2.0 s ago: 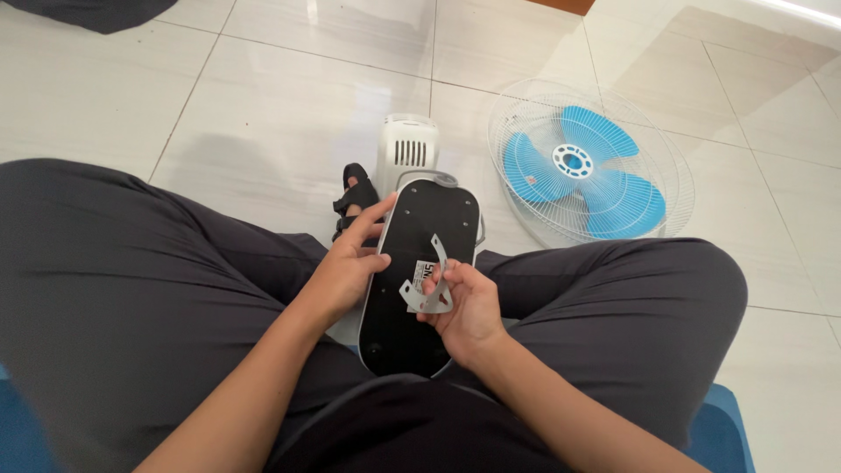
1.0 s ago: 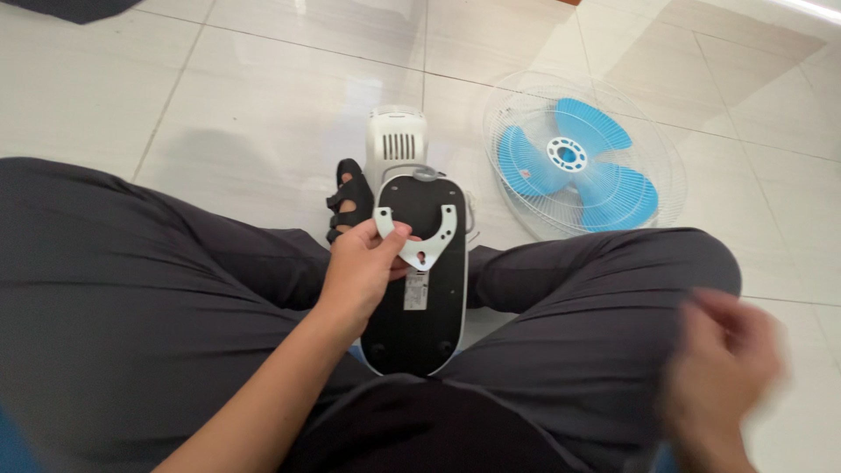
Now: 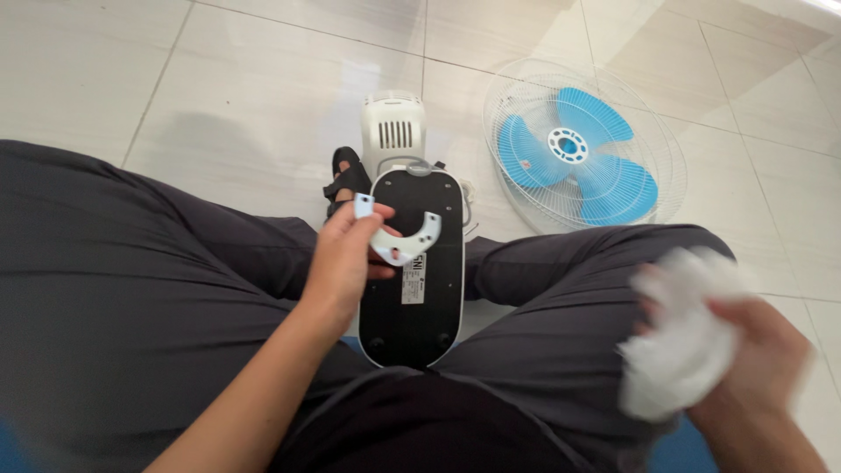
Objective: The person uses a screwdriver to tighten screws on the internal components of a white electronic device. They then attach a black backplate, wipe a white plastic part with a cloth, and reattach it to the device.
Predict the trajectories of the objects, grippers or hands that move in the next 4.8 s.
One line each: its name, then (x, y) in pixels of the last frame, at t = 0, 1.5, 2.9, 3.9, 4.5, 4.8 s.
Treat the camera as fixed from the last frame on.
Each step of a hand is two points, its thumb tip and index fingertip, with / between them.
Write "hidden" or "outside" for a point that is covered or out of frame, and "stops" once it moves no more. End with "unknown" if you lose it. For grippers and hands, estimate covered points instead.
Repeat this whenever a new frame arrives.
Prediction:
white U-shaped mounting bracket: (398, 246) (412, 234) (408, 234) (396, 206) (391, 247) (400, 286)
white cloth: (681, 331) (451, 259) (498, 233) (445, 254) (547, 240) (541, 238)
left hand: (374, 216)/(390, 214) (398, 212)/(411, 220) (392, 210)/(401, 220) (410, 211)/(413, 225) (375, 205)/(385, 218) (409, 198)/(409, 222)
right hand: (723, 309)/(682, 276) (449, 213)/(435, 219) (505, 188)/(519, 161) (445, 265)/(437, 233) (528, 195)/(483, 195) (521, 196)/(479, 188)

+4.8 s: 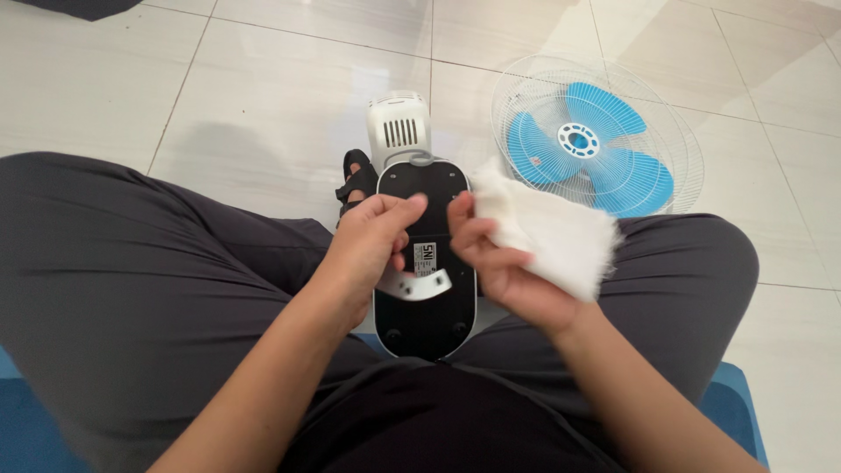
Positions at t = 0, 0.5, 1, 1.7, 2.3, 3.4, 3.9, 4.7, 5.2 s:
white U-shaped mounting bracket: (407, 285) (387, 333) (337, 297) (364, 309) (396, 264) (407, 240) (409, 258) (406, 231) (403, 238)
white cloth: (545, 234) (480, 259) (481, 256) (460, 238) (454, 238) (474, 226) (454, 246) (456, 268) (444, 272)
left hand: (414, 199)/(415, 222) (449, 222)/(437, 245) (402, 208)/(425, 225) (421, 211)/(418, 251) (415, 222)/(422, 212) (417, 211)/(433, 227) (417, 204)/(436, 238) (383, 180)/(396, 236) (388, 207)/(405, 239)
right hand: (524, 193)/(481, 185) (493, 204)/(442, 222) (479, 240)/(475, 236) (462, 234)/(448, 222) (456, 255)/(455, 201) (473, 248)/(469, 200) (463, 262)/(452, 213) (455, 271)/(443, 233) (449, 281)/(433, 235)

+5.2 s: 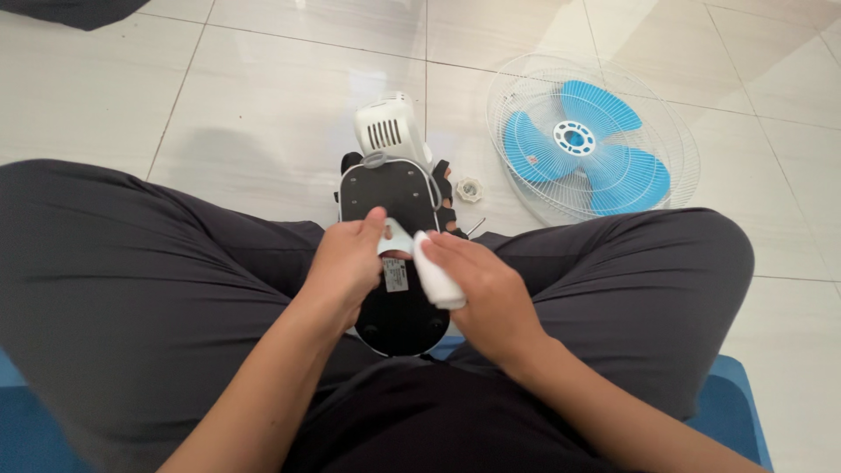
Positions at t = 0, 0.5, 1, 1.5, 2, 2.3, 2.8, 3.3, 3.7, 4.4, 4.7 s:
white U-shaped mounting bracket: (397, 239) (390, 244) (383, 252) (377, 253) (385, 263) (386, 261) (399, 230) (415, 206) (409, 190) (407, 214) (398, 205)
white cloth: (436, 272) (418, 271) (427, 269) (420, 263) (421, 262) (427, 258) (449, 259) (457, 219) (466, 227) (448, 207) (421, 233)
left hand: (381, 208)/(398, 240) (382, 220)/(397, 249) (361, 230)/(372, 251) (353, 233)/(363, 251) (366, 240)/(376, 257) (370, 237)/(380, 258) (384, 209)/(400, 231) (396, 173)/(409, 204) (389, 160)/(407, 184) (369, 161)/(451, 182) (358, 153)/(453, 188)
right hand: (442, 280)/(425, 235) (428, 282)/(403, 245) (432, 283)/(412, 242) (423, 278)/(403, 239) (422, 275)/(404, 241) (430, 274)/(412, 238) (442, 270)/(428, 218) (460, 243)/(451, 189) (476, 240)/(456, 193) (445, 228)/(438, 182) (432, 253)/(411, 198)

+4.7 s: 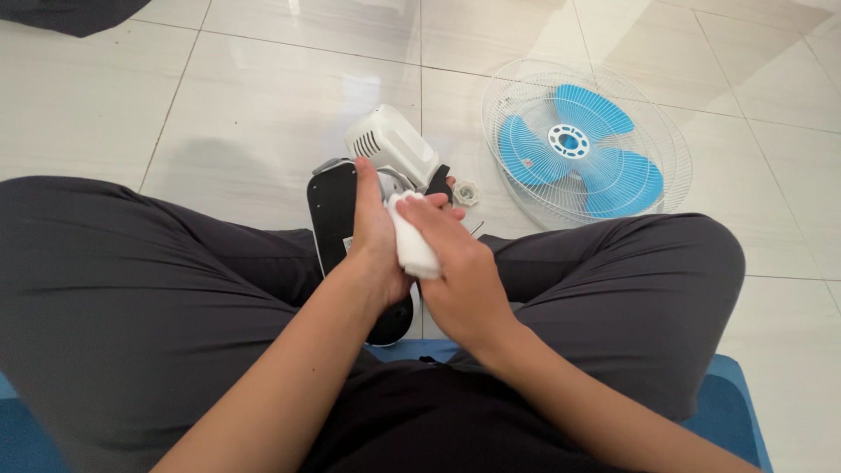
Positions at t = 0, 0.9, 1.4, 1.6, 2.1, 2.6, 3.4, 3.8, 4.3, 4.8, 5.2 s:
white U-shaped mounting bracket: (392, 210) (401, 220) (401, 211) (402, 207) (389, 204) (405, 209) (408, 209) (406, 207) (409, 205) (412, 212) (398, 202)
white cloth: (414, 238) (433, 230) (417, 241) (412, 274) (447, 243) (459, 209) (455, 213) (454, 221) (443, 222) stops
left hand: (351, 159)/(445, 193) (352, 147)/(440, 191) (344, 148)/(439, 187) (340, 144)/(442, 192) (330, 137)/(451, 188) (359, 143)/(457, 188) (376, 142)/(453, 187) (370, 139)/(450, 192) (380, 151)/(452, 199) (382, 154)/(453, 189) (357, 142)/(439, 188)
right hand: (425, 257)/(404, 203) (433, 255)/(419, 196) (430, 262)/(405, 206) (419, 283)/(391, 239) (461, 248)/(462, 213) (473, 208)/(476, 177) (455, 229)/(443, 191) (452, 235)/(442, 199) (442, 238)/(434, 201) (437, 231)/(433, 191) (438, 232)/(435, 195)

